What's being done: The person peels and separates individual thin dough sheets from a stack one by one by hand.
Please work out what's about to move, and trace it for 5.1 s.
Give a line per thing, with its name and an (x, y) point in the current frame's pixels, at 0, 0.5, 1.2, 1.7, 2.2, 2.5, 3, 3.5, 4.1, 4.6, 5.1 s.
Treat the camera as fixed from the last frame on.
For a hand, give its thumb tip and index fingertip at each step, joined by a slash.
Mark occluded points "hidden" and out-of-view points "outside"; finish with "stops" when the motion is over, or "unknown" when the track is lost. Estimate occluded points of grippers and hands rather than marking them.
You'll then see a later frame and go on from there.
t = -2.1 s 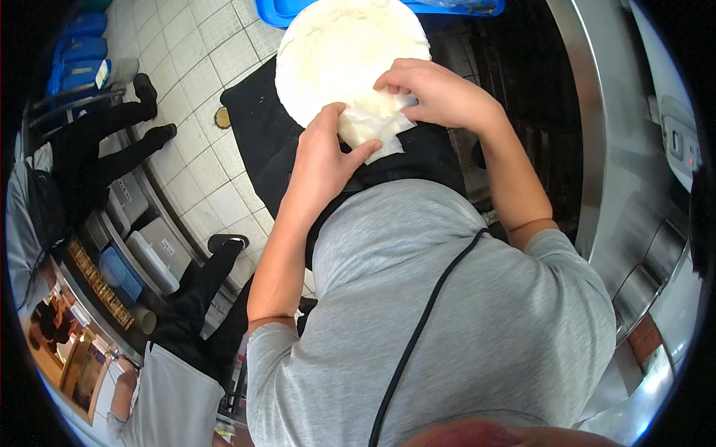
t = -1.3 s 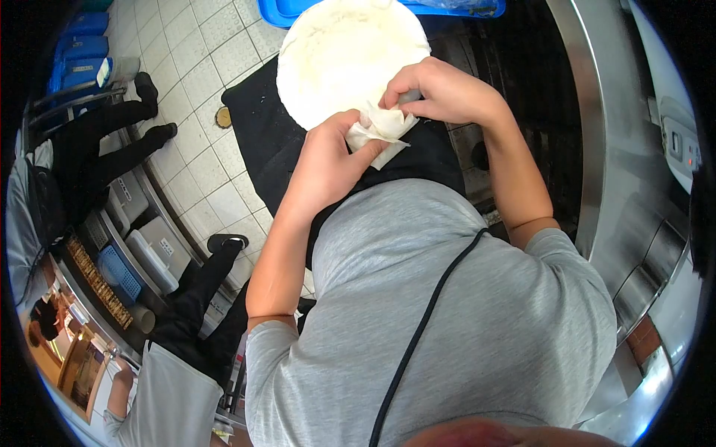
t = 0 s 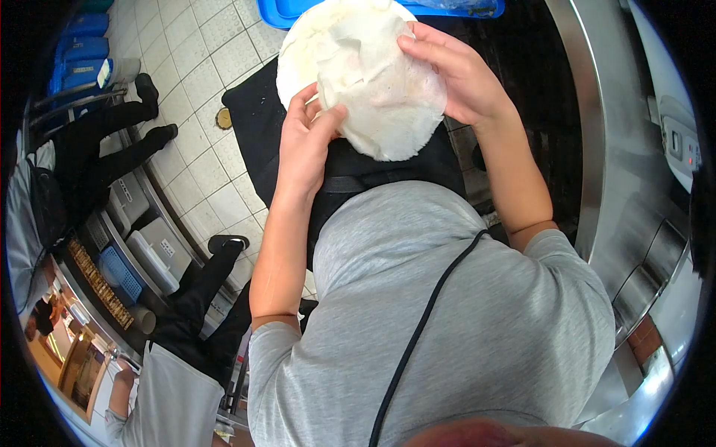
thin round dough sheet: (380, 92) (349, 76) (371, 67) outside outside outside outside stops
left hand: (337, 103)/(327, 86) (281, 98)/(283, 84) (302, 86)/(311, 73) (288, 80)/(304, 82) (295, 83)/(307, 88) (336, 89)/(332, 86) (310, 65)/(302, 61) (337, 8)/outside (336, 18)/outside (339, 19)/outside (346, 34)/(336, 16)
right hand: (404, 36)/(375, 36) (413, 32)/(398, 36) (422, 58)/(391, 42) outside outside outside (376, 5)/outside (373, 18)/outside (374, 17)/outside (379, 15)/(381, 2) (396, 12)/outside

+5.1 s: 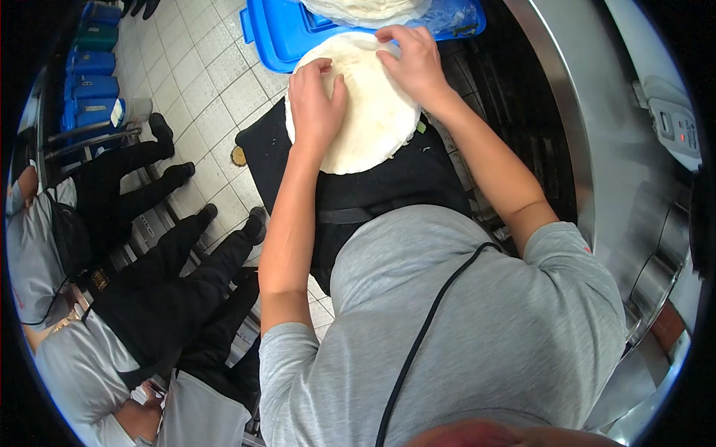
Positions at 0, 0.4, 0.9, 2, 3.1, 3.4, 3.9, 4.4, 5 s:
left hand: (339, 79)/(328, 63) (336, 97)/(326, 83) (351, 102)/(342, 88) (358, 106)/(348, 93) (359, 103)/(350, 91) (360, 102)/(352, 90) (363, 105)/(354, 93) (373, 91)/(362, 87) (376, 76)/(374, 83)
right hand: (381, 51)/(379, 35) (382, 53)/(381, 36) (380, 49)/(377, 42) (375, 51)/(372, 48) (380, 60)/(380, 55) (386, 57)/(386, 54) (392, 70)/(393, 56) (397, 82)/(394, 70) (402, 86)/(404, 71)

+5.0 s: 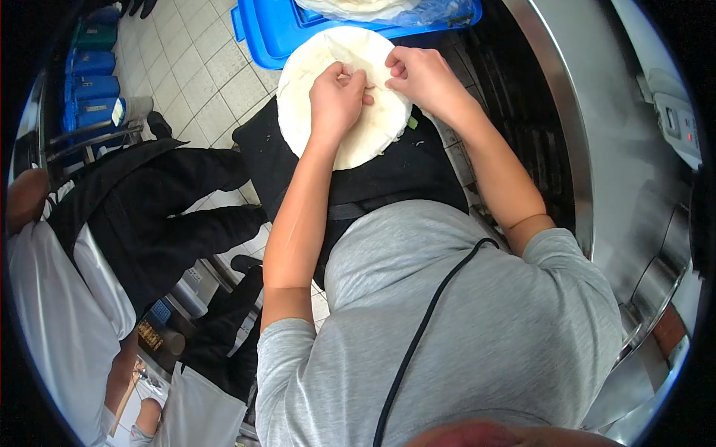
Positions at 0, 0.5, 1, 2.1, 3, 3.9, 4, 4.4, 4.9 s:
thin round dough sheet: (351, 89) (348, 91) (345, 91) (338, 95) (336, 95) (333, 96) (332, 97) (343, 95) (343, 114)
left hand: (364, 72)/(362, 79) (332, 68)/(348, 73) (348, 71)/(357, 78) (375, 119)/(363, 128) (345, 117)/(332, 120) (344, 139)/(335, 143) (346, 139)/(334, 144) (340, 95)/(342, 122) (342, 49)/(312, 60)
right hand: (391, 81)/(393, 66) (381, 90)/(386, 86) (376, 74)/(389, 77) (374, 87)/(372, 89) (375, 109)/(374, 96) (351, 121)/(372, 102) (351, 123)/(375, 104) (362, 57)/(365, 58) (337, 86)/(343, 81)

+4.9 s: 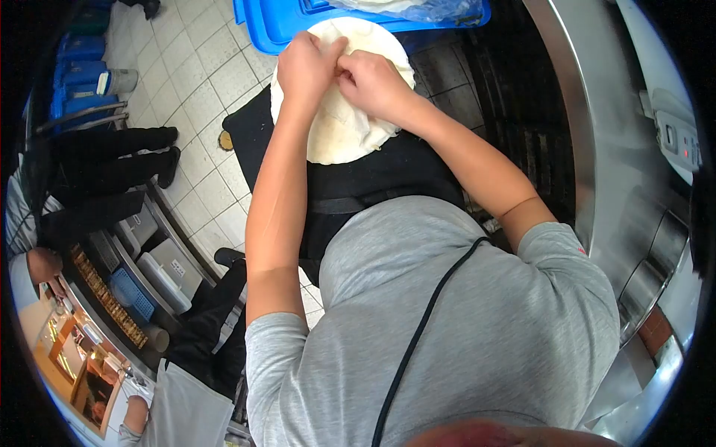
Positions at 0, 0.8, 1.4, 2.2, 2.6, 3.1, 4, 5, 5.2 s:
thin round dough sheet: (341, 106) (340, 101) (340, 100) (333, 95) (335, 96) (337, 98) (331, 95) (321, 95) (323, 96)
left hand: (345, 40)/(312, 49) (307, 55)/(292, 58) (305, 49)/(294, 61) (301, 39)/(284, 58) (292, 44)/(277, 46) (288, 43)/(271, 41) (277, 71)/(264, 80) (263, 95)/(276, 73) (269, 86)/(282, 68)
right hand: (337, 77)/(343, 72) (328, 48)/(328, 37) (313, 39)/(320, 29) (307, 37)/(314, 28) (307, 37)/(313, 28) (308, 37)/(314, 29) (307, 37)/(313, 29) (315, 50)/(314, 31) (323, 82)/(318, 53)

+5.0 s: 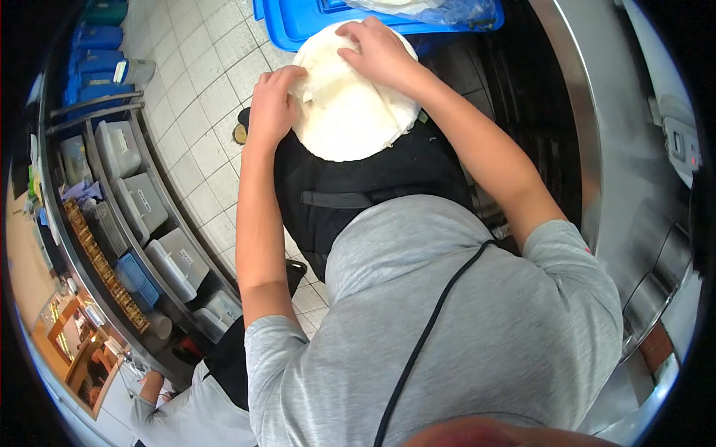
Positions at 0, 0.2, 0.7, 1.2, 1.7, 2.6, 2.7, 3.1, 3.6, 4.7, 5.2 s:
thin round dough sheet: (345, 96) (347, 97) (343, 92) (341, 93) (347, 106) (352, 115) (353, 118) (352, 135) (352, 139) (367, 153) (367, 148)
left hand: (287, 93)/(302, 72) (293, 84)/(307, 67) (308, 81)/(319, 64) (308, 87)/(312, 62) (310, 112)/(318, 88) (308, 124)/(307, 103) (306, 128)/(309, 110) (318, 133)/(321, 117) (316, 132)/(321, 117) (334, 144)/(344, 123) (323, 146)/(336, 122)
right hand: (341, 51)/(340, 33) (348, 84)/(344, 55) (360, 67)/(352, 59) (365, 76)/(357, 69) (367, 90)/(343, 78) (384, 93)/(370, 83) (384, 94)/(369, 84) (367, 113)/(349, 105) (356, 111)/(340, 105) (373, 121)/(360, 121) (378, 116)/(367, 110)

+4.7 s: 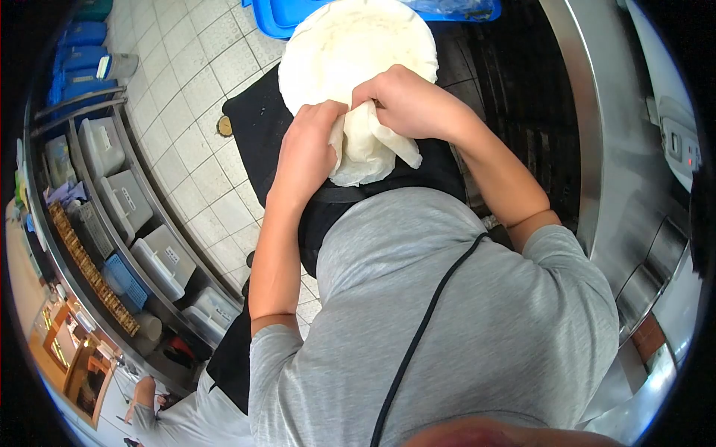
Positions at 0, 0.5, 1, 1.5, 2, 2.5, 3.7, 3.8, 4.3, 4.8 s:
thin round dough sheet: (366, 143) (364, 138) (363, 146) (374, 159) (328, 91) (245, 109) outside outside outside hidden
stack of round dough sheets: (358, 63) (358, 63) (358, 63) (358, 63) (358, 63) (358, 63) (358, 63) (358, 63) (361, 64) (355, 88)
left hand: (330, 134)/(342, 111) (319, 135)/(332, 110) (328, 152)/(336, 122) (350, 163)/(353, 138) (316, 112)/(303, 108) (219, 117)/(216, 94) (360, 117)/(346, 98) (351, 115)/(337, 98) (374, 132)/(365, 106) (312, 81)/(286, 67)
right hand: (373, 110)/(358, 109) (377, 105)/(365, 98) (373, 122)/(358, 121) (383, 145)/(376, 133) (343, 94)/(344, 108) (337, 62)/(330, 59) outside outside (413, 38)/(415, 36) (400, 50)/(391, 46)

